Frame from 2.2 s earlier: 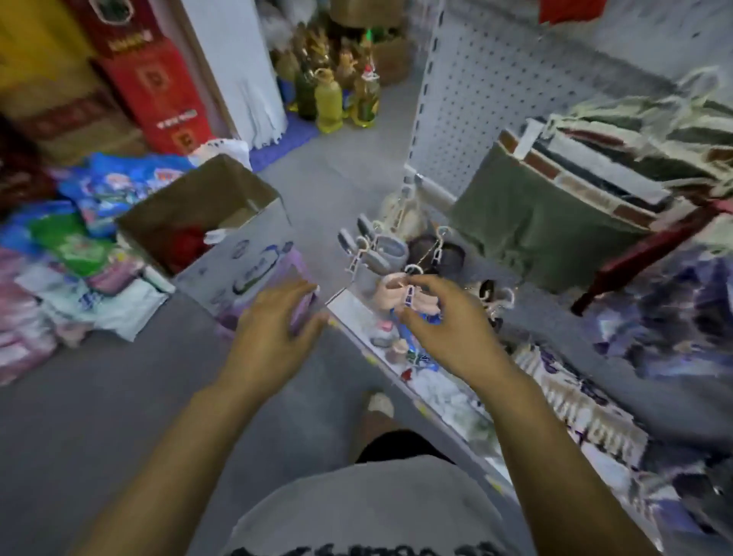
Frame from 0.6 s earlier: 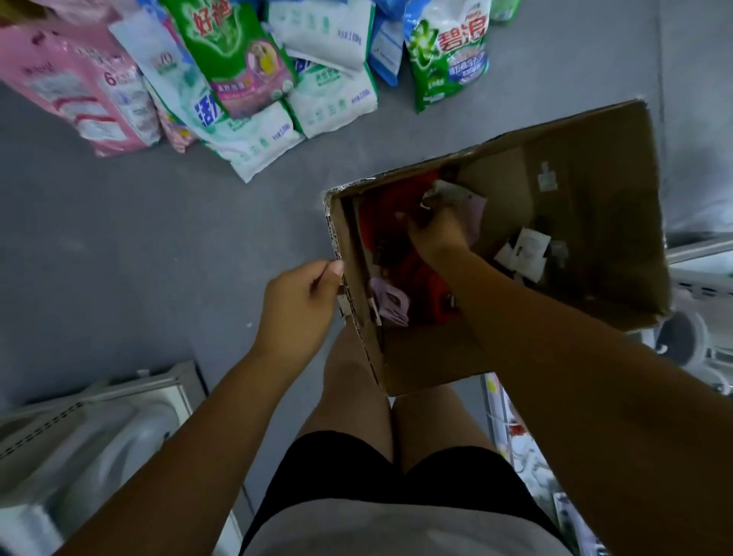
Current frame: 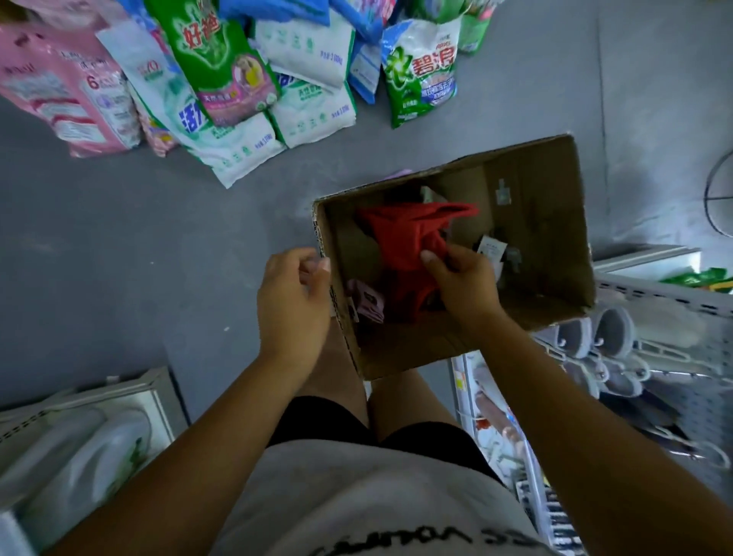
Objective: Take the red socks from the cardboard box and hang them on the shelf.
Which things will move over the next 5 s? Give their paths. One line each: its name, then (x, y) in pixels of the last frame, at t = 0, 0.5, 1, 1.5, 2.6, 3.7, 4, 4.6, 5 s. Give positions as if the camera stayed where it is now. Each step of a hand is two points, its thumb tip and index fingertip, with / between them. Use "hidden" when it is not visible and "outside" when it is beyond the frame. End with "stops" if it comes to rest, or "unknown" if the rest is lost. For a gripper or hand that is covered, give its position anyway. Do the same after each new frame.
red socks with small gold emblem: (403, 229) (548, 355) (632, 504) outside outside hidden hidden hidden hidden
red socks with gold diamond emblem: (412, 250) (557, 431) outside outside outside hidden hidden hidden hidden
left hand: (323, 260)/(320, 256) (539, 312)/(507, 292) (623, 390)/(577, 387) outside outside unknown
right hand: (426, 254)/(424, 250) (543, 359)/(525, 347) outside/(651, 535) outside outside unknown

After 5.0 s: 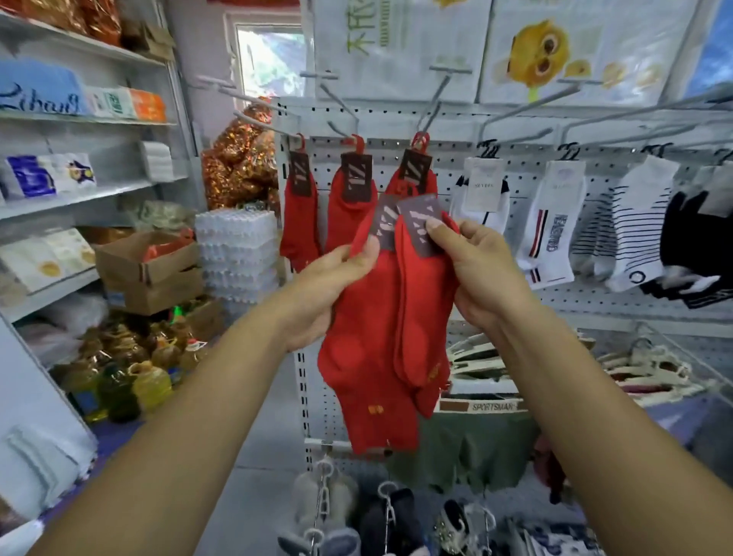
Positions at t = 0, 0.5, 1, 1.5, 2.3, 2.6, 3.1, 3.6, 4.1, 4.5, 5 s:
red socks with small gold emblem: (364, 338) (360, 344) (343, 359) (329, 387) (342, 323) (357, 278) (403, 234) (395, 229) stops
red socks with gold diamond emblem: (424, 304) (442, 316) (405, 369) (410, 397) (413, 358) (431, 328) (460, 313) (453, 305) (383, 345) (350, 255) (346, 242)
left hand: (380, 246)/(392, 251) (352, 353)/(370, 332) (354, 318)/(363, 336) (331, 337)/(338, 352) (338, 286)/(351, 288) (366, 223)/(373, 233) (396, 188)/(402, 192) (395, 231)/(387, 234) (351, 340)/(362, 345) (315, 273)/(324, 275) (285, 179)/(269, 151)
right hand: (425, 228)/(418, 230) (448, 262)/(446, 266) (404, 308)/(398, 309) (411, 345)/(411, 351) (424, 296)/(419, 300) (451, 258)/(442, 259) (479, 237)/(471, 240) (482, 230)/(471, 228) (401, 264)/(400, 270) (369, 201)/(376, 191) (358, 177)/(358, 162)

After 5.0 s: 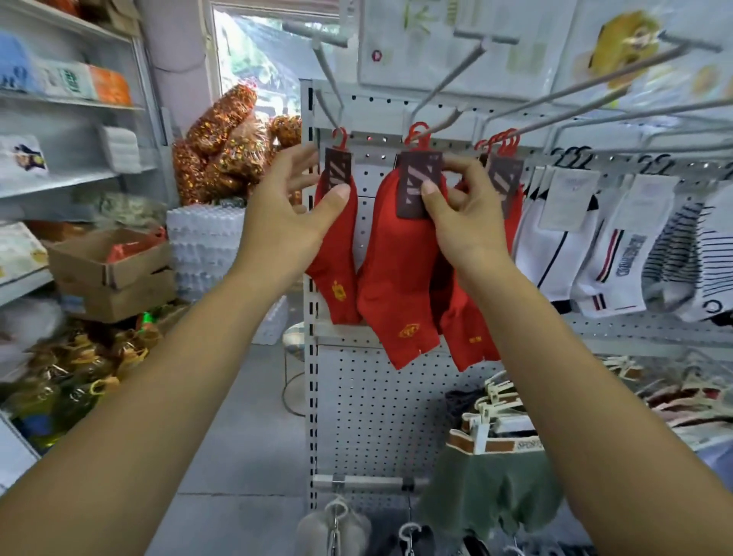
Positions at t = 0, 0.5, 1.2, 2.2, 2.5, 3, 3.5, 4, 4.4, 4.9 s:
left hand: (344, 184)/(320, 146) (348, 187)/(329, 140) outside outside outside outside outside outside outside outside
right hand: (429, 184)/(435, 166) (434, 224)/(450, 196) outside outside outside outside outside outside outside outside

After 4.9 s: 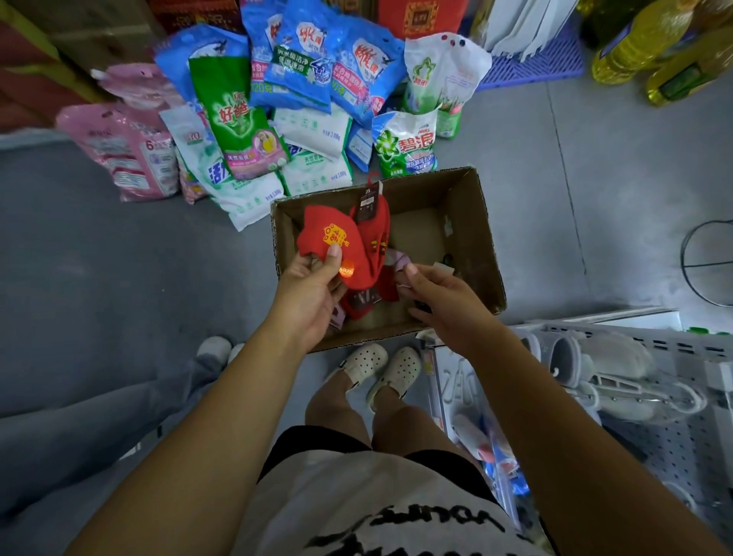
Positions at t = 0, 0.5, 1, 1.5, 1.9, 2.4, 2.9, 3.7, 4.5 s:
red socks with large gold emblem and sticker: (347, 241) (342, 286) (349, 275) (311, 299) (306, 308) (340, 301) (514, 312) outside outside
red socks with small gold emblem: (364, 298) (361, 296) (357, 295) (354, 293) (359, 295) (407, 241) (566, 347) outside outside
left hand: (340, 251)/(340, 240) (314, 287)/(313, 288) (331, 252)/(338, 281) (299, 285)/(294, 314) (295, 289)/(288, 314) (322, 273)/(332, 293) (549, 322)/(537, 303) outside outside
right hand: (408, 268)/(399, 270) (380, 272)/(378, 267) (373, 246)/(354, 255) (363, 289)/(358, 281) (368, 306)/(370, 294) (445, 241)/(440, 228) (521, 420)/(538, 377) outside outside

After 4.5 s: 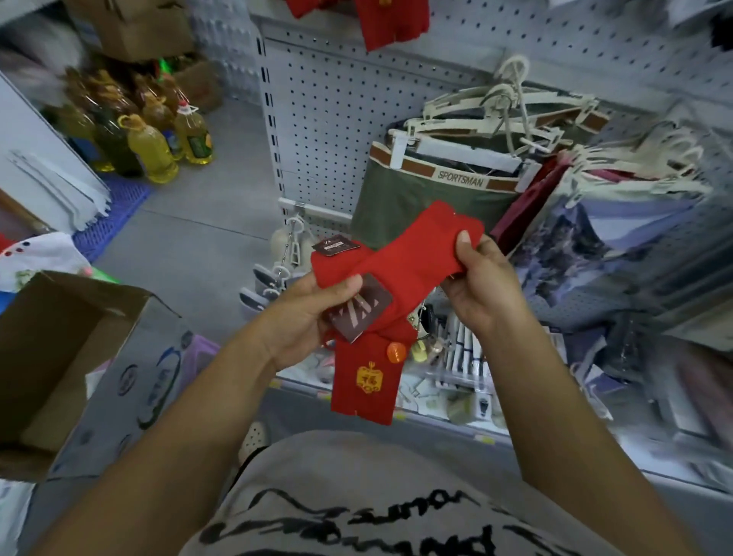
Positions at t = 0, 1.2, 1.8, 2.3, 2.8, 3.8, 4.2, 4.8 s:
red socks with large gold emblem and sticker: (364, 344) (320, 267) (337, 168) (321, 49) (316, 6) (315, 123) (304, 140) outside
red socks with small gold emblem: (407, 269) (394, 289) (408, 170) outside outside outside stops
left hand: (360, 284)/(369, 272) (344, 186)/(366, 212) (340, 71)/(357, 72) outside outside outside (218, 111)/(235, 118) outside
right hand: (458, 235)/(450, 226) (394, 267)/(404, 260) (439, 51)/(430, 44) outside outside outside outside/(268, 13) outside

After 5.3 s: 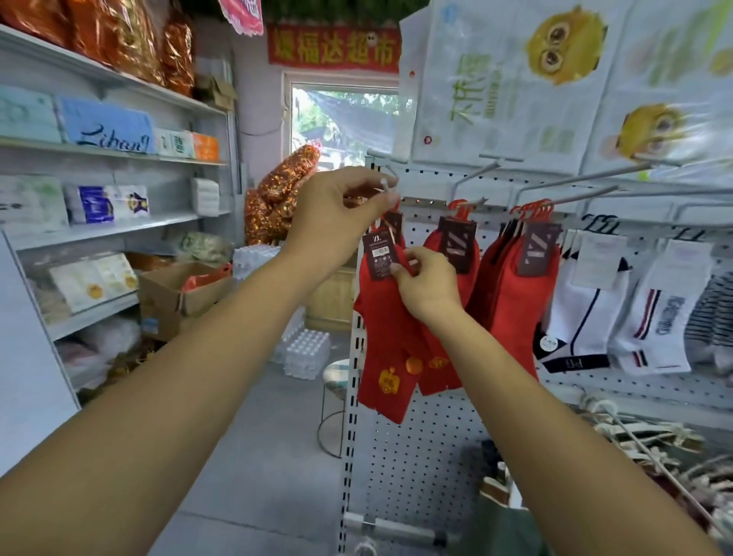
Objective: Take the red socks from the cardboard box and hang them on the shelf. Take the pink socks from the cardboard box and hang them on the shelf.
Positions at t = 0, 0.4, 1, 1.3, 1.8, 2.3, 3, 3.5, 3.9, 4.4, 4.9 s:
red socks with large gold emblem and sticker: (389, 327) (369, 327) (375, 311) (390, 293) (382, 298) (368, 291) (368, 291) hidden hidden hidden hidden
left hand: (391, 196)/(391, 185) (375, 244)/(381, 270) (367, 235)/(373, 242) (388, 202)/(386, 184) (384, 198)/(388, 190) (367, 266)/(368, 243) outside outside outside outside outside
right hand: (396, 262)/(393, 260) (370, 269)/(369, 275) (402, 246)/(401, 261) (406, 223)/(405, 239) (391, 232)/(394, 246) (406, 283)/(416, 262) outside outside outside outside outside

